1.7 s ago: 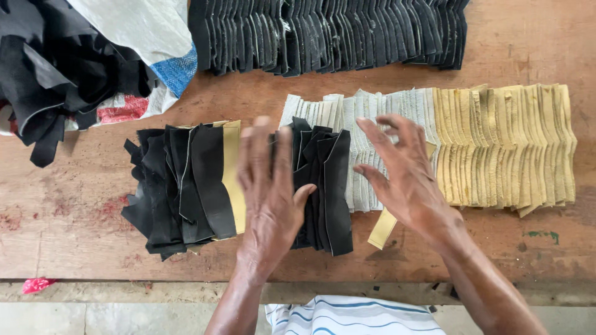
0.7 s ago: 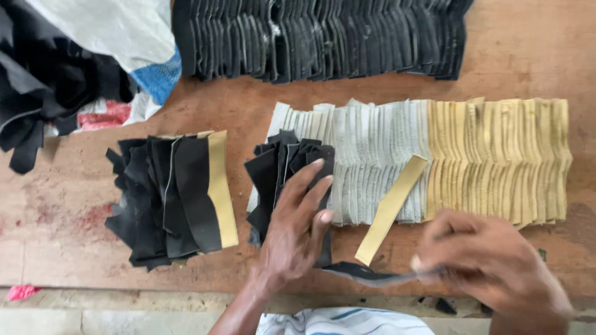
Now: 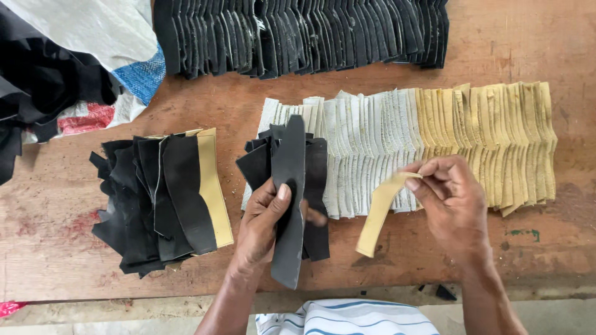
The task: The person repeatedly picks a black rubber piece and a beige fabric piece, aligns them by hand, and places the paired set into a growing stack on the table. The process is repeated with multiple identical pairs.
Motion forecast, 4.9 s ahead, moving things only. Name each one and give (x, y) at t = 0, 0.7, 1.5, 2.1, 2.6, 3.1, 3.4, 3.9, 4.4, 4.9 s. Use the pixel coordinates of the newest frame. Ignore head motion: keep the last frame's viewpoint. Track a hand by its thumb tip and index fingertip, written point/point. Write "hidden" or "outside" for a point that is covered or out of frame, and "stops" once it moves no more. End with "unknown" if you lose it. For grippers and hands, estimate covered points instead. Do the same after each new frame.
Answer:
black rubber piece: (290, 200) (371, 179) (356, 177) (357, 181) (357, 182) (357, 184) (359, 182) (360, 184) stops
beige fabric strip: (381, 205) (385, 197) (404, 170) (396, 181) (391, 187) (399, 182) (422, 173) (409, 186) (400, 190) (398, 191)
left hand: (287, 187)/(305, 185) (374, 188)/(382, 180) (360, 182)/(362, 163) (361, 186)/(365, 166) (363, 192)/(365, 163) (360, 195)/(364, 153) (365, 211)/(372, 158) (367, 196)/(371, 160) stops
right hand: (409, 182)/(419, 173) (389, 189)/(389, 160) (408, 176)/(411, 149) (400, 184)/(398, 171) (393, 188)/(391, 173) (401, 183)/(396, 168) (429, 167)/(417, 150) (407, 188)/(404, 170) (399, 190)/(398, 177) (395, 192)/(397, 182)

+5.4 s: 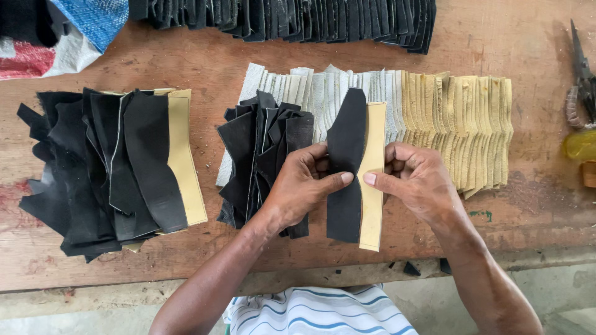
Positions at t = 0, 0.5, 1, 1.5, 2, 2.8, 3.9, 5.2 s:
black rubber piece: (345, 167) (342, 167) (339, 167) (339, 165) (340, 171) (333, 166) (333, 172) (340, 179)
beige fabric strip: (372, 176) (369, 177) (365, 179) (365, 181) (368, 179) (363, 184) (361, 187) (364, 193)
left hand: (350, 178)/(352, 153) (350, 177)/(351, 153) (348, 173)/(347, 153) (349, 173)/(349, 153) (354, 181)/(352, 158) (350, 174)/(347, 155) (349, 169)/(343, 143) (356, 173)/(355, 148)
right hand: (369, 176)/(370, 168) (367, 177)/(367, 169) (364, 176)/(363, 168) (364, 177)/(366, 170) (364, 175)/(365, 173) (360, 171)/(357, 170) (357, 168)/(361, 169) (368, 167)/(363, 156)

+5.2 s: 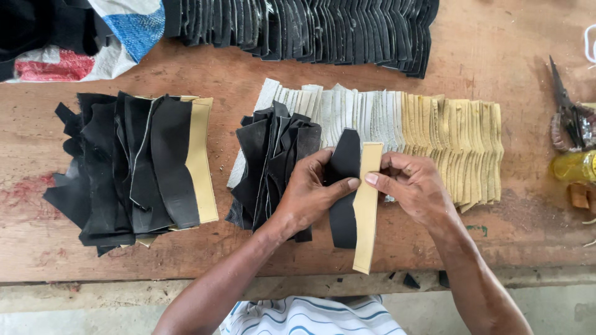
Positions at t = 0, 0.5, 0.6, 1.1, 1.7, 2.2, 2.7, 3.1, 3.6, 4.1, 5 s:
black rubber piece: (344, 188) (340, 185) (339, 183) (337, 189) (339, 195) (338, 190) (338, 202) (332, 198) (335, 204) (336, 204) (339, 211)
beige fabric strip: (366, 204) (362, 203) (361, 201) (360, 201) (360, 209) (359, 207) (358, 213) (352, 212) (356, 218) (357, 217) (362, 224)
left hand: (360, 182)/(359, 159) (354, 178)/(354, 156) (352, 173)/(351, 153) (347, 169)/(347, 155) (356, 182)/(355, 157) (351, 176)/(352, 163) (353, 185)/(356, 166) (349, 173)/(349, 154) stops
right hand: (371, 178)/(366, 169) (367, 179)/(363, 168) (366, 175)/(363, 162) (365, 171)/(364, 161) (372, 178)/(371, 174) (368, 172)/(365, 164) (363, 178)/(361, 176) (364, 168)/(364, 163) (364, 171)/(364, 168) (366, 172)/(364, 173) (368, 179)/(367, 182)

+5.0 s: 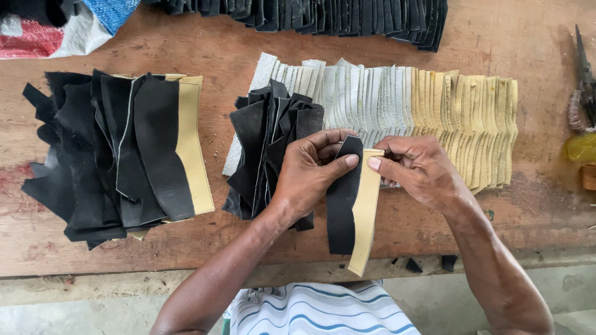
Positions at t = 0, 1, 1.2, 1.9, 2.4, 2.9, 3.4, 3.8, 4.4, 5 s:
black rubber piece: (341, 197) (343, 199) (341, 201) (368, 157) (386, 184) (381, 183) (379, 178) (378, 181) (375, 180) (375, 178)
beige fabric strip: (364, 210) (367, 212) (364, 214) (382, 133) (372, 159) (354, 188) (353, 179) (351, 177) stops
left hand: (354, 159)/(355, 136) (353, 162)/(356, 157) (353, 162)/(357, 154) (302, 120)/(295, 119) (360, 178)/(358, 180) (359, 187)/(361, 164) (359, 182)/(359, 147) (357, 174)/(357, 147) (360, 174)/(353, 156) (356, 167)/(355, 154)
right hand: (371, 163)/(370, 166) (366, 159)/(364, 159) (364, 163)/(363, 159) (476, 175)/(404, 143) (398, 170)/(401, 136) (384, 172)/(380, 152) (379, 178)/(374, 167) (375, 172)/(373, 158) (372, 174)/(375, 168) (371, 170)/(370, 152)

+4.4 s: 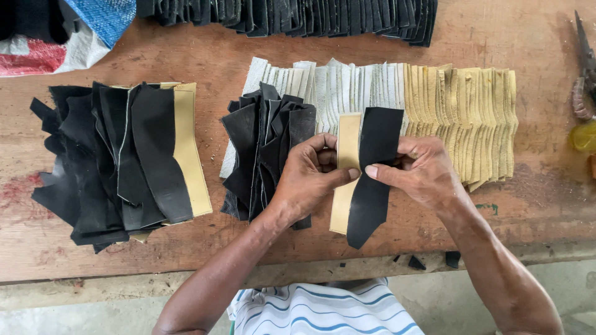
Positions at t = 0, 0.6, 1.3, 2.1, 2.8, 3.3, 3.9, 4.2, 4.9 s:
black rubber piece: (374, 178) (373, 175) (374, 168) (372, 180) (371, 179) (372, 183) (372, 188) (374, 192) (373, 194)
beige fabric strip: (346, 173) (345, 175) (347, 168) (345, 174) (344, 176) (346, 182) (346, 187) (346, 189) (347, 193)
left hand: (357, 172)/(350, 154) (353, 165)/(351, 152) (354, 168)/(351, 147) (350, 163)/(349, 138) (353, 164)/(346, 133) (353, 169)/(351, 147) (351, 164)/(348, 141) (349, 164)/(349, 142) (355, 167)/(350, 145)
right hand: (370, 172)/(373, 166) (368, 168)/(366, 150) (370, 175)/(368, 154) (367, 165)/(368, 152) (365, 168)/(366, 153) (361, 168)/(360, 158) (363, 168)/(362, 162) (365, 166)/(364, 153) (364, 167)/(361, 158)

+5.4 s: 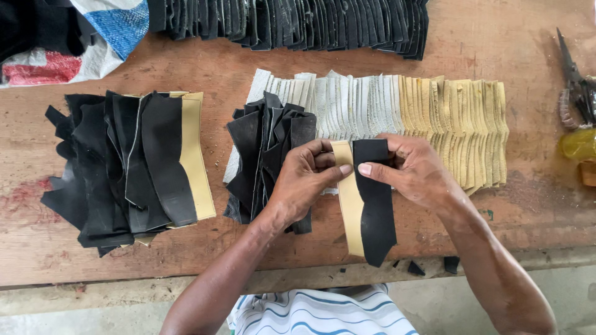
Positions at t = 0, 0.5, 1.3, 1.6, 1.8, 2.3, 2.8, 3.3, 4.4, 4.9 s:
black rubber piece: (377, 201) (371, 203) (362, 190) (361, 192) (359, 191) (362, 191) (368, 196) (366, 198) (361, 198) (361, 203)
beige fabric strip: (351, 200) (345, 199) (339, 184) (336, 186) (335, 187) (338, 185) (345, 193) (341, 193) (336, 194) (336, 196)

